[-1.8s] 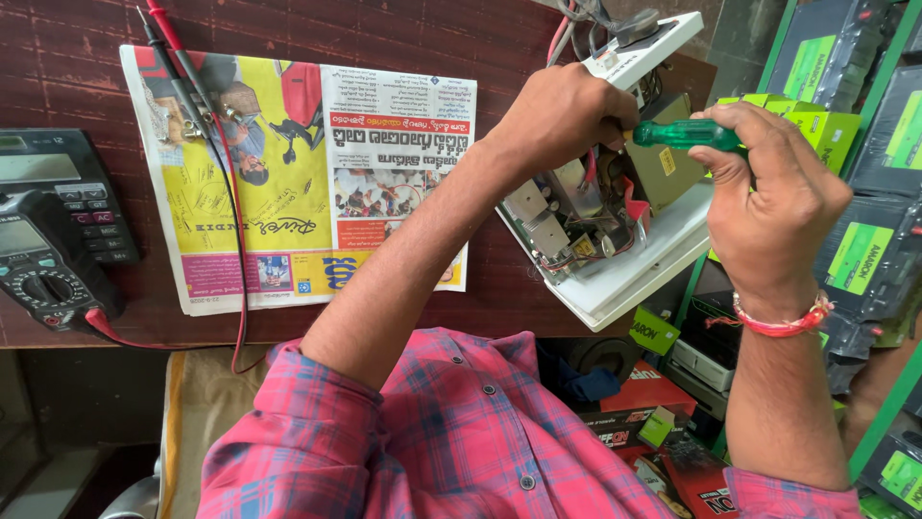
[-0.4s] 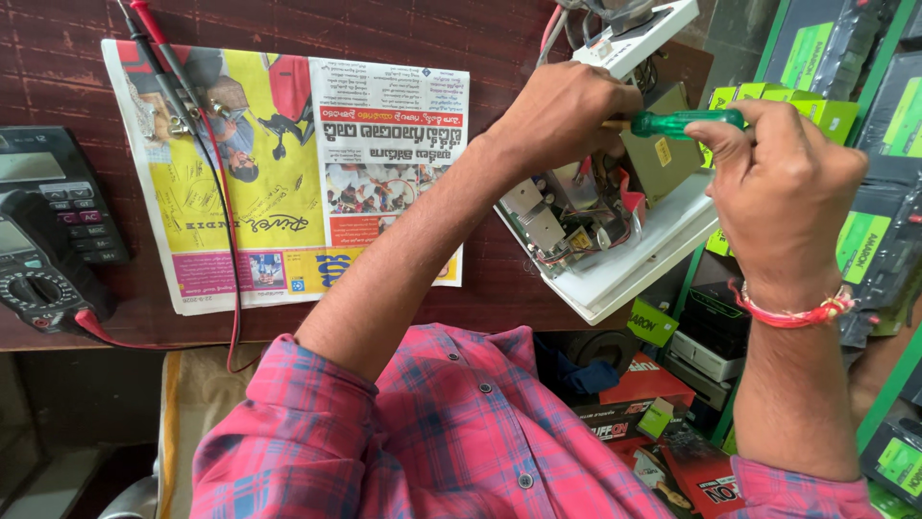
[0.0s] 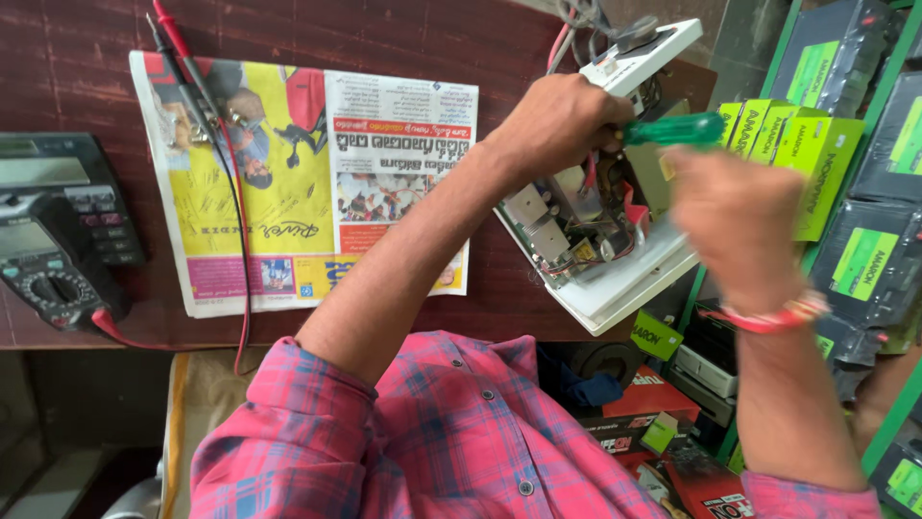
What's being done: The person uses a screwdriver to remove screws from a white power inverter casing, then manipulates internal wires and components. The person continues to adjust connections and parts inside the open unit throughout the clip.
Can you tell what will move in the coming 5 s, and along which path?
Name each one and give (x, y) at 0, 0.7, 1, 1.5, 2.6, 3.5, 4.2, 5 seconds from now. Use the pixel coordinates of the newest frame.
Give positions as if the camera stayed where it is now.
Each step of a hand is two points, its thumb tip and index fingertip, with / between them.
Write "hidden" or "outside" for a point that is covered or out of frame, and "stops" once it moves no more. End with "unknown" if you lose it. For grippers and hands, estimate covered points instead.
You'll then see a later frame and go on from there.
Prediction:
green-handled screwdriver with yellow shaft: (628, 133) (621, 147) (609, 132) (636, 115) (708, 140) (616, 307) stops
left hand: (611, 139)/(613, 129) (605, 146)/(611, 135) (596, 132)/(600, 126) (528, 156)/(541, 93) (543, 149)/(533, 78) (611, 309)/(613, 316) stops
right hand: (666, 158)/(668, 160) (673, 164)/(670, 154) (664, 147)/(656, 128) (697, 135)/(644, 108) (741, 166)/(748, 140) (631, 334)/(629, 312) (629, 333)/(630, 312) (641, 332)/(630, 309)

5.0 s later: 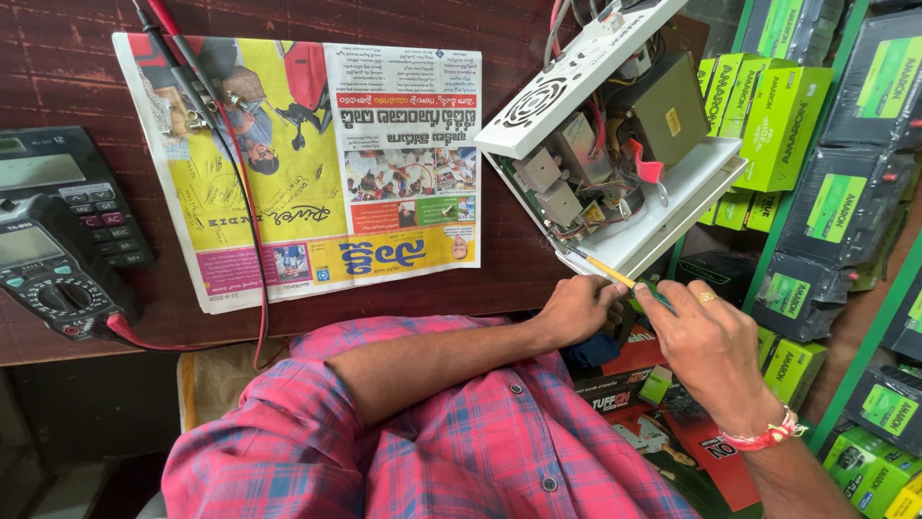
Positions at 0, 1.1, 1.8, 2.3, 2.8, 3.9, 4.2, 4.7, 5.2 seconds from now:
green-handled screwdriver with yellow shaft: (632, 285) (623, 278) (622, 281) (629, 281) (628, 279) (621, 300) (542, 297) (505, 291) (483, 299)
left hand: (623, 287)/(621, 296) (614, 297)/(631, 277) (615, 290)/(628, 274) (597, 291)/(590, 280) (586, 294)/(593, 276) (471, 261)/(481, 248) (157, 166)/(142, 149) (146, 115)/(138, 103) (216, 105)/(210, 99)
right hand: (657, 312)/(645, 289) (662, 306)/(661, 283) (666, 310)/(662, 279) (641, 299)/(637, 271) (662, 311)/(635, 269) (637, 321)/(638, 292) (560, 325)/(563, 291) (519, 321)/(521, 290) (496, 323)/(496, 292)

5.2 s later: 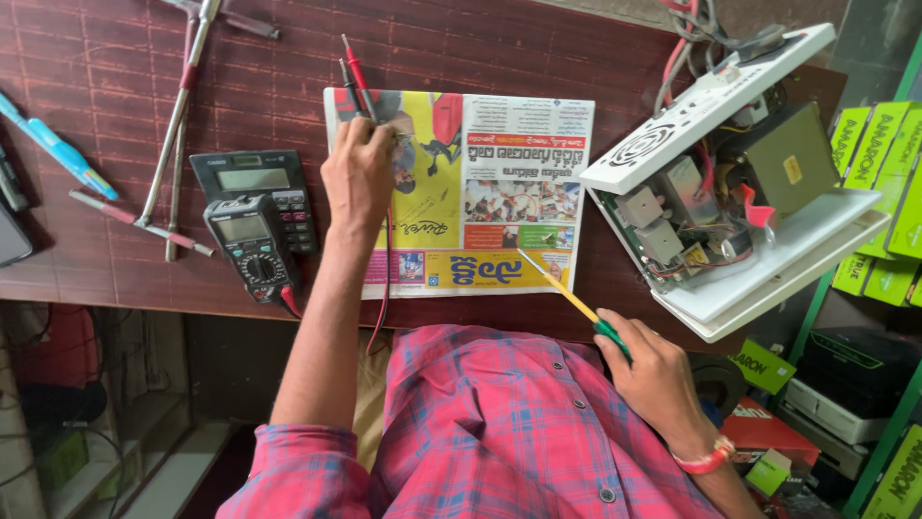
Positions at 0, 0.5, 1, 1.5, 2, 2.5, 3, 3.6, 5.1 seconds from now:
green-handled screwdriver with yellow shaft: (588, 313) (521, 262) (528, 283) (535, 285) (536, 286) (580, 303) (687, 306) (674, 257) (665, 188)
left hand: (391, 136)/(388, 132) (398, 148)/(389, 147) (612, 207)/(608, 199) (607, 206)/(603, 207) (593, 209)/(594, 212) (606, 204)/(599, 198) (606, 200)/(606, 192) stops
right hand: (599, 337)/(601, 308) (529, 288)/(535, 262) (544, 311)/(551, 296) (548, 311)/(556, 301) (546, 314)/(559, 305) (595, 334)/(605, 312) (712, 344)/(749, 345) (683, 288)/(729, 285) (686, 197)/(711, 169)

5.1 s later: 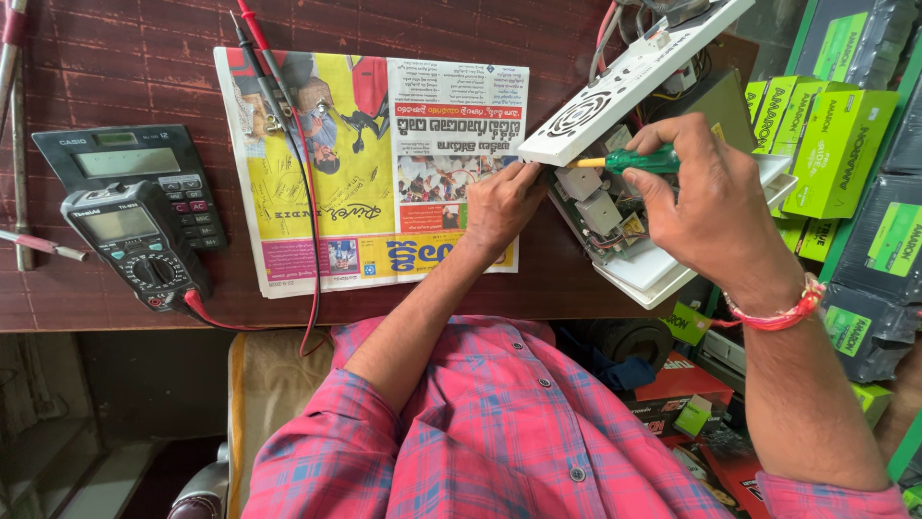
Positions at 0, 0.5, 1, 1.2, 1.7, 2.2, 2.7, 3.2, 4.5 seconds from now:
green-handled screwdriver with yellow shaft: (608, 161) (607, 156) (603, 162) (601, 168) (589, 178) (589, 179) (584, 174) stops
left hand: (547, 179)/(538, 170) (545, 178)/(537, 169) (545, 178)/(537, 170) (544, 178)/(536, 169) (544, 180)/(535, 168) (543, 182)/(542, 163) (578, 184)/(584, 162) stops
right hand: (628, 170)/(653, 140) (633, 159)/(657, 132) (625, 166)/(659, 141) (614, 184)/(651, 153) (626, 204)/(626, 172) (590, 201)/(656, 198) (573, 200)/(635, 192) (635, 208)/(633, 178) (616, 204)/(608, 172)

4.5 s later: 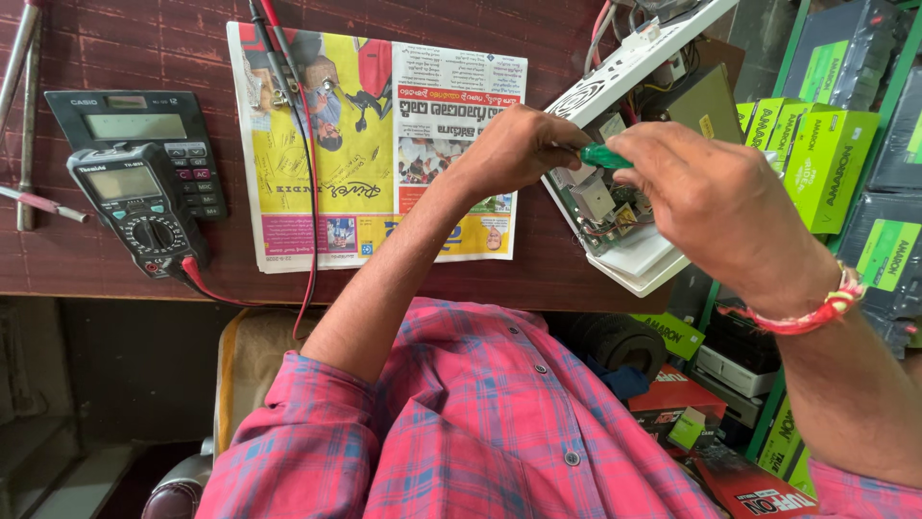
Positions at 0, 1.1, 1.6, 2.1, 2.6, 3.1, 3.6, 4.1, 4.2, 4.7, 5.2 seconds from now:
green-handled screwdriver with yellow shaft: (585, 153) (581, 157) (584, 167) (574, 184) (571, 174) (591, 171) (586, 167) (589, 168) (591, 167) (597, 172) (619, 180)
left hand: (577, 163)/(588, 146) (579, 170)/(583, 149) (532, 163)/(528, 150) (538, 162)/(536, 149) (537, 159)/(535, 148) (542, 160)/(535, 151) (541, 159)/(535, 151) (539, 159)/(534, 151) (538, 158)/(534, 150) (540, 160)/(533, 157) (526, 165)/(524, 155)
right hand: (622, 174)/(616, 140) (606, 187)/(647, 156) (607, 199)/(621, 162) (593, 220)/(602, 191) (585, 206)/(610, 177) (624, 203)/(640, 172) (619, 201)/(628, 172) (625, 200)/(635, 171) (626, 199)/(636, 171) (631, 203)/(646, 177) (654, 210)/(677, 187)

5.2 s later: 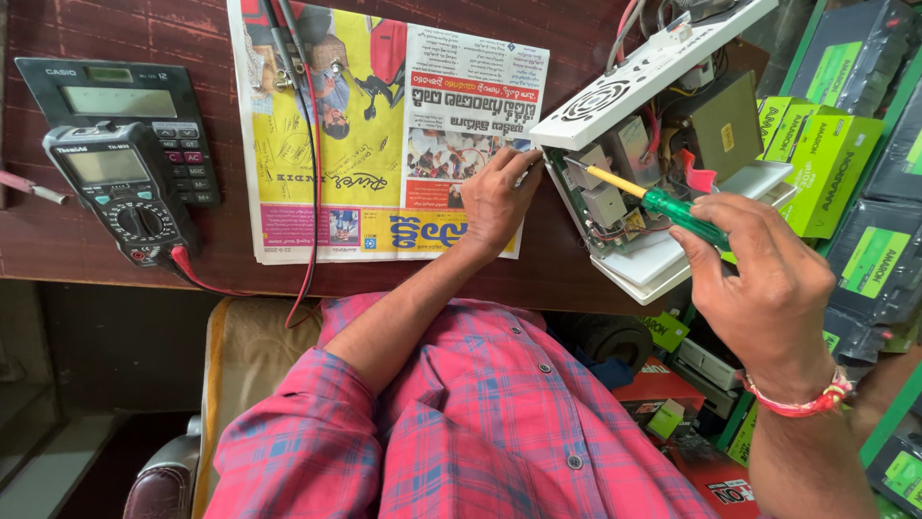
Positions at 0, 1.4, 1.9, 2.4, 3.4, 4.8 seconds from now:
green-handled screwdriver with yellow shaft: (644, 193) (666, 203) (665, 204) (620, 159) (611, 157) (596, 166)
right hand: (677, 228)/(707, 207) (701, 237)/(739, 223) (700, 237)/(739, 222) (662, 183)/(666, 160) (624, 179)/(660, 156) (622, 174)/(616, 160)

